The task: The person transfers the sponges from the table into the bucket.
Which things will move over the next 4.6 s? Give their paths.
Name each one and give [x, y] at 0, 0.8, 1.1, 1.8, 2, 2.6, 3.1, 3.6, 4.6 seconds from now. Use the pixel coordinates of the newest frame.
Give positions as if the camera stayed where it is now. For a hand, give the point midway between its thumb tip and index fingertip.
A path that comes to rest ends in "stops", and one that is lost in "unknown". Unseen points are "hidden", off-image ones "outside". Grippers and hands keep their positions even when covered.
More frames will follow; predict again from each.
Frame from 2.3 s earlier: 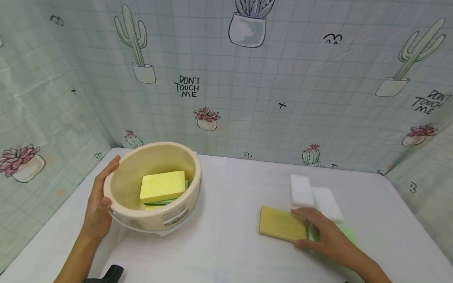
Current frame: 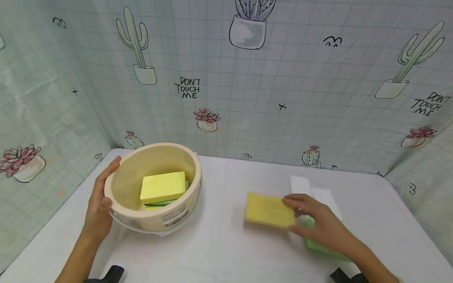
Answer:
yellow sponge: [270, 211] [247, 189] [236, 181] [200, 168] [189, 165] [160, 165] [149, 169] [151, 169] [160, 184]
right hand: [285, 216] [263, 194] [252, 187] [218, 173] [208, 169] [178, 165] [165, 168] [166, 166] [199, 163]

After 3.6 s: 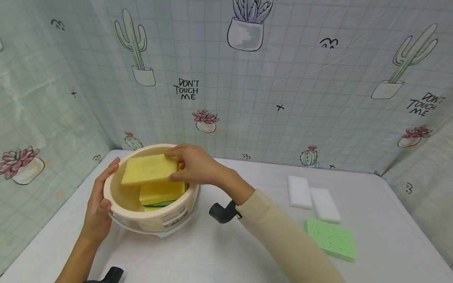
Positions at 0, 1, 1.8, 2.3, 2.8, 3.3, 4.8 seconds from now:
yellow sponge: [150, 170] [159, 185] stops
right hand: [164, 167] [198, 163] [268, 181] [304, 205] [333, 221] [348, 233] [347, 243]

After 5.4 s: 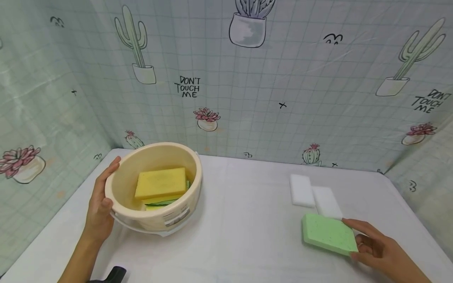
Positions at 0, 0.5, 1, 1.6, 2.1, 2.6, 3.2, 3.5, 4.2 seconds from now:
green sponge: [330, 234] [315, 219] [293, 205] [260, 200] [250, 188] [229, 176] [194, 166] [178, 167] [153, 169]
right hand: [348, 239] [334, 222] [311, 207] [278, 201] [268, 190] [248, 177] [215, 168] [198, 166] [172, 166]

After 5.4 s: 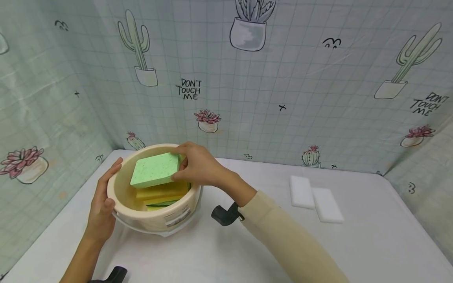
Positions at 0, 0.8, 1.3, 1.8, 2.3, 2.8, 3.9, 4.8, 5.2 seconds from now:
green sponge: [156, 170] [156, 174] [161, 178] stops
right hand: [168, 165] [168, 166] [171, 165] [191, 160] [228, 163] [260, 177] [297, 198] [297, 196] [296, 191]

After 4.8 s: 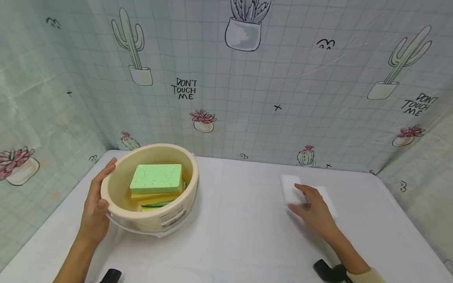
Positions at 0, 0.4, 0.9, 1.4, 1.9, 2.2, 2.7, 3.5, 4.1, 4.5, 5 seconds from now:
white sponge: [293, 190] [289, 189] [284, 187] [281, 187] [279, 187] [273, 189] [272, 189] [257, 177] [228, 173] [199, 172] [174, 173]
right hand: [292, 195] [291, 190] [289, 189] [284, 190] [282, 191] [278, 193] [281, 196] [267, 185] [241, 181] [216, 179] [194, 177]

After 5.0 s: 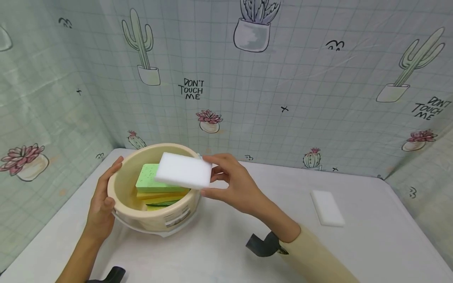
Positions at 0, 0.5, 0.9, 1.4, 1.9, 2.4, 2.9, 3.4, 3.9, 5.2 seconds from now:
white sponge: [184, 171] [167, 175] [160, 183] [158, 187] [150, 194] hidden hidden hidden hidden hidden
right hand: [200, 177] [182, 176] [169, 179] [161, 179] [157, 189] [161, 190] [188, 186] [226, 190] [269, 197] [338, 212]

